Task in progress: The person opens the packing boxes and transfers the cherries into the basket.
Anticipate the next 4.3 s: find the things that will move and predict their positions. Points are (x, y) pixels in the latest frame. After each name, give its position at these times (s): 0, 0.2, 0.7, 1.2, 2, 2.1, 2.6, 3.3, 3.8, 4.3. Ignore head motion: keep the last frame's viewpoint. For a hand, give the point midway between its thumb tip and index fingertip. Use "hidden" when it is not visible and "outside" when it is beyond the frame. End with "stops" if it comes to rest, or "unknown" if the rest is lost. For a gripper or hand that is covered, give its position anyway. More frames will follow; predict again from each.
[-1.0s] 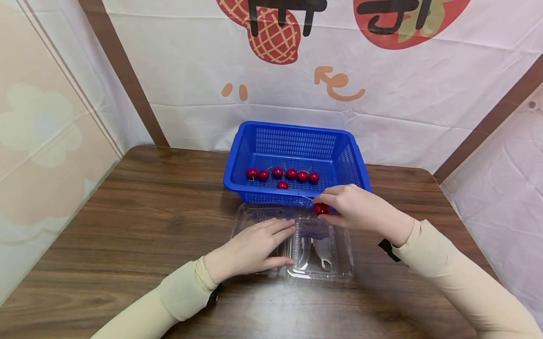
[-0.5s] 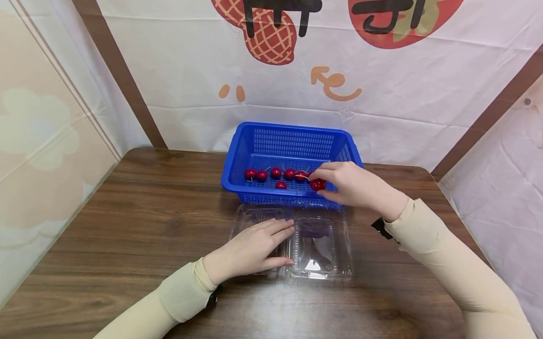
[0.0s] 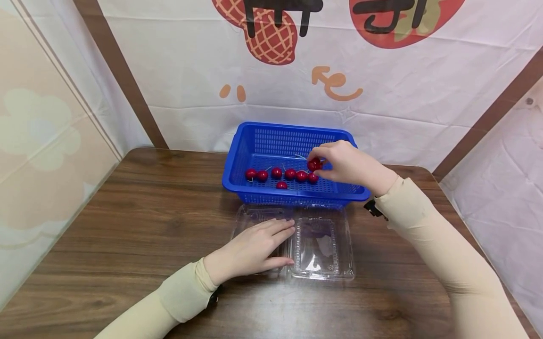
red cherry with stem: (316, 164) (315, 160) (314, 153) (308, 156) (312, 158) (314, 159) (320, 164) (320, 172) stops
right hand: (300, 169) (300, 165) (300, 157) (294, 158) (299, 161) (301, 162) (308, 167) (310, 174) stops

